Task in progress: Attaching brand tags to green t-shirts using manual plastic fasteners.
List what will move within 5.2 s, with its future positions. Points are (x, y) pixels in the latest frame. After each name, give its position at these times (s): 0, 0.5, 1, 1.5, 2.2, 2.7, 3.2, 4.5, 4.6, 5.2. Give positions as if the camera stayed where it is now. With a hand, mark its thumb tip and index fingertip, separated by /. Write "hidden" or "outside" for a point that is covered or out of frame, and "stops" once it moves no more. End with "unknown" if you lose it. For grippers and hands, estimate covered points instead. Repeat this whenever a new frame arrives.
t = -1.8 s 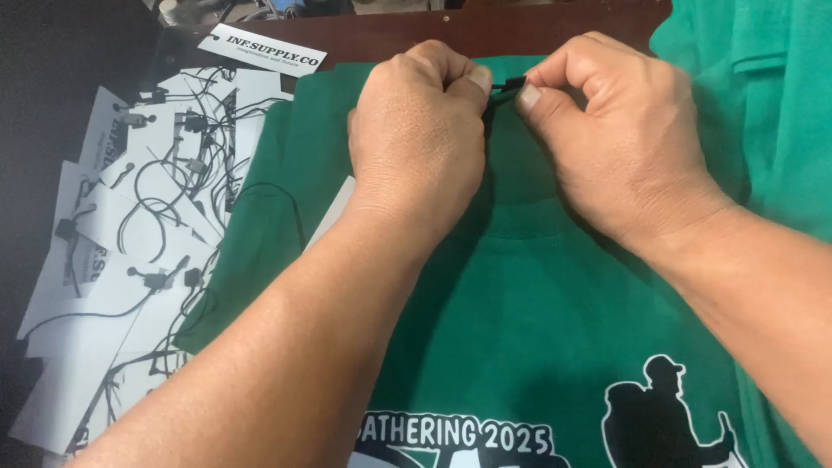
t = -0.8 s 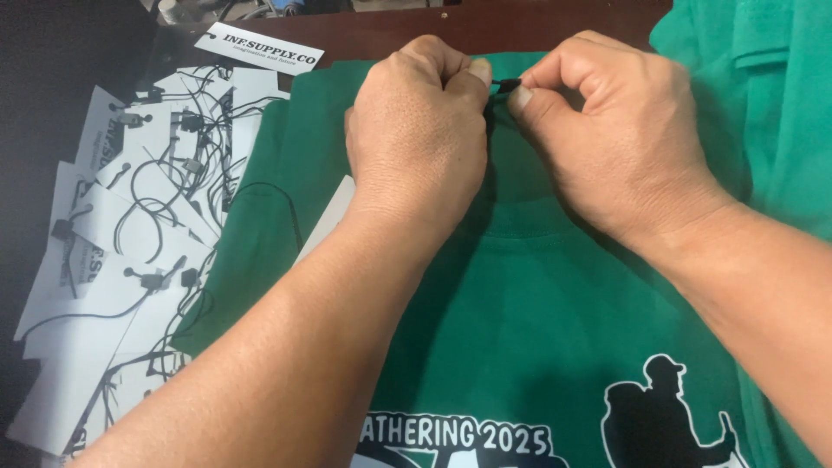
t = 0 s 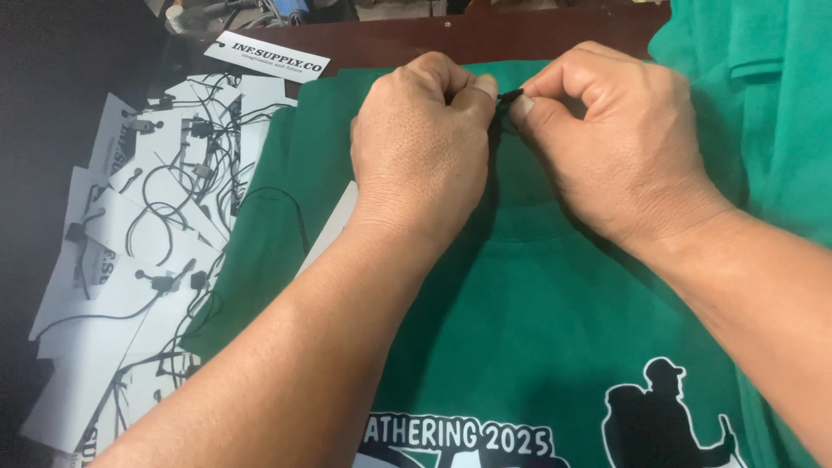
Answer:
left hand: (482, 79)/(470, 127) (484, 85)/(481, 122) (495, 88)/(494, 118) (483, 98)/(483, 119) (482, 90)/(483, 115) (489, 91)/(489, 120) (480, 87)/(486, 112) (495, 83)/(507, 85) (498, 92)/(505, 102) (470, 99)/(475, 113)

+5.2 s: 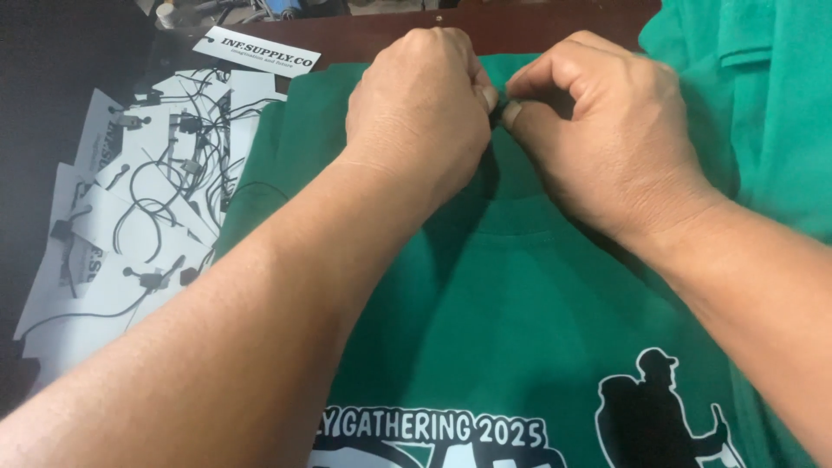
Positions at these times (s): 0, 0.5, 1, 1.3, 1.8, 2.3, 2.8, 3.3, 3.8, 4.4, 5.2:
left hand: (462, 92)/(467, 105) (466, 67)/(474, 93) (487, 83)/(470, 108) (478, 90)/(472, 101) (475, 92)/(471, 105) (479, 93)/(472, 109) (480, 83)/(471, 104) (482, 81)/(470, 104) (485, 92)/(480, 107) (490, 91)/(492, 102) (428, 52)/outside
right hand: (518, 106)/(516, 96) (516, 102)/(518, 98) (517, 94)/(517, 99) (518, 97)/(521, 96) (519, 100)/(522, 100) (515, 97)/(519, 98) (521, 97)/(518, 95) (521, 96)/(519, 94) (514, 88)/(516, 81) (545, 60)/(552, 75) outside

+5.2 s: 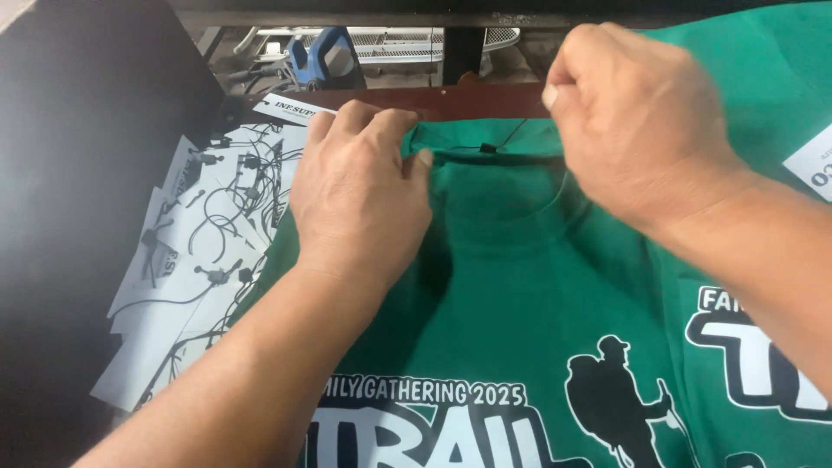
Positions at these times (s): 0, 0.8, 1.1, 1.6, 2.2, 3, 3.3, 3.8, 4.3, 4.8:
white brand tag with black string: hidden (466, 175) (439, 194) (436, 204) stops
left hand: (420, 151)/(412, 118) (492, 207)/(456, 154) (502, 252)/(450, 181) (538, 296)/(527, 254) (521, 292)/(512, 243) outside outside outside outside outside/(630, 464)
right hand: (570, 90)/(570, 94) (732, 146)/(728, 163) (623, 298)/(624, 330) (607, 341)/(605, 359) (609, 360)/(609, 374) (614, 349)/(611, 360) (628, 334)/(624, 356) (626, 346)/(624, 370) (640, 353)/(631, 366) (635, 346)/(630, 371)

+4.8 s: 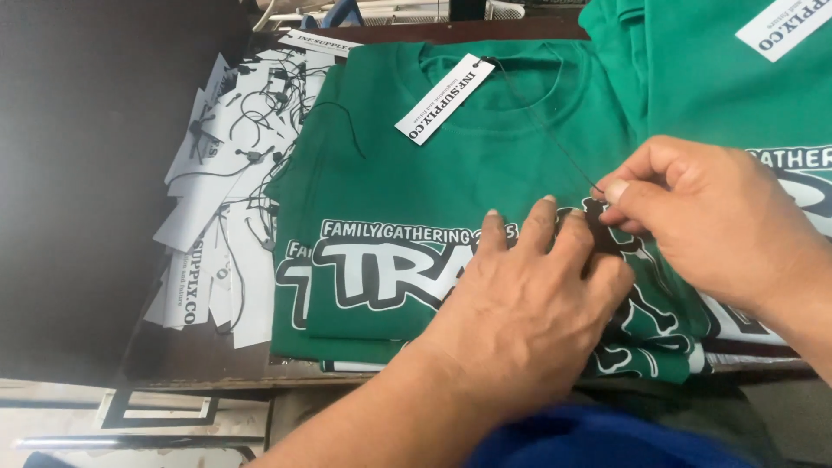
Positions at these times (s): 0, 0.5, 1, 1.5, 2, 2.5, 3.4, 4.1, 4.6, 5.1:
green printed t-shirt: (474, 205) (474, 205) (475, 202) (471, 191) (489, 180) (503, 192) (517, 181) (712, 100) (809, 154) outside
white brand tag with black string: (445, 99) (445, 99) (445, 99) (446, 98) (422, 104) (438, 108) (448, 73) outside outside outside
left hand: (585, 307)/(603, 265) (575, 301)/(593, 193) (535, 192)/(516, 232) (462, 190)/(466, 198) (551, 264)/(570, 155) (585, 330)/(629, 210) (606, 236)/(643, 161) (795, 213)/(829, 91) outside outside
right hand: (612, 187)/(609, 214) (619, 204)/(606, 215) (746, 109)/(736, 108) (607, 5)/(549, 58) (516, 75)/outside (542, 44)/outside outside outside outside outside

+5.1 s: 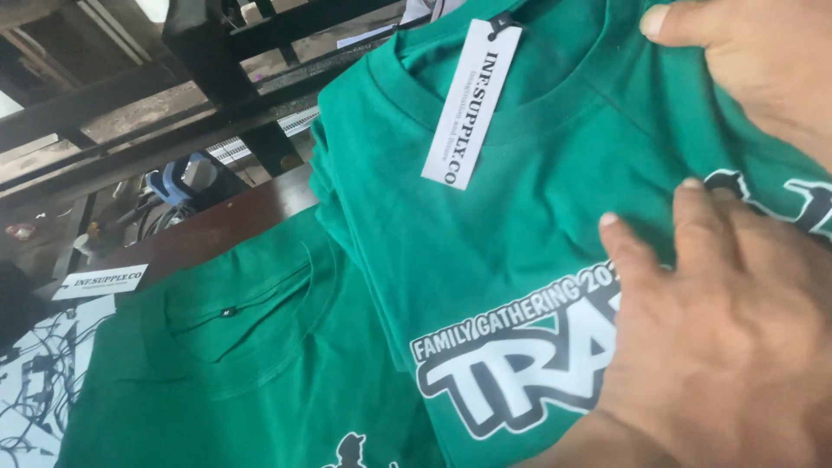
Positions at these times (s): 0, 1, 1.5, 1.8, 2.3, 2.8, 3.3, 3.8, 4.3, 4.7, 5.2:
green printed t-shirt: (598, 227) (335, 308) stops
white brand tag with black string: (471, 104) (428, 148) hidden hidden hidden hidden hidden hidden hidden hidden hidden
left hand: (777, 286)/(746, 231) (303, 364)/(270, 323) (238, 410)/(180, 368) (189, 411)/(160, 384) outside outside/(18, 467) outside/(7, 458) (19, 457)/outside outside (25, 463)/outside outside
right hand: (623, 31)/(676, 5) (348, 286)/(303, 234) (256, 403)/(248, 332) (267, 396)/(252, 331) stops

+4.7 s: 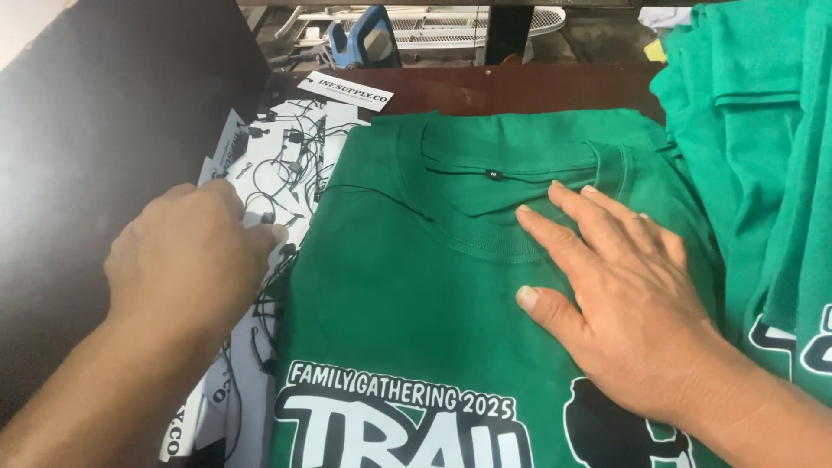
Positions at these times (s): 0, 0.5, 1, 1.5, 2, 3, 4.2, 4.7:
white brand tag with black string: hidden hidden hidden (222, 232) (231, 242) (242, 188) (328, 199) (409, 264)
left hand: (272, 228)/(226, 236) (235, 247)/(221, 242) (261, 240)/(256, 207) (217, 210)/(222, 163) (247, 190)/(226, 157) (248, 158)/(237, 167) (277, 97)/(291, 108) (376, 202)/(371, 178)
right hand: (526, 291)/(524, 217) (526, 291)/(524, 217) (526, 291)/(524, 217) (525, 290)/(522, 217) (525, 290)/(522, 217) (524, 289)/(523, 217) (521, 292)/(522, 211) (419, 256)/(392, 230)

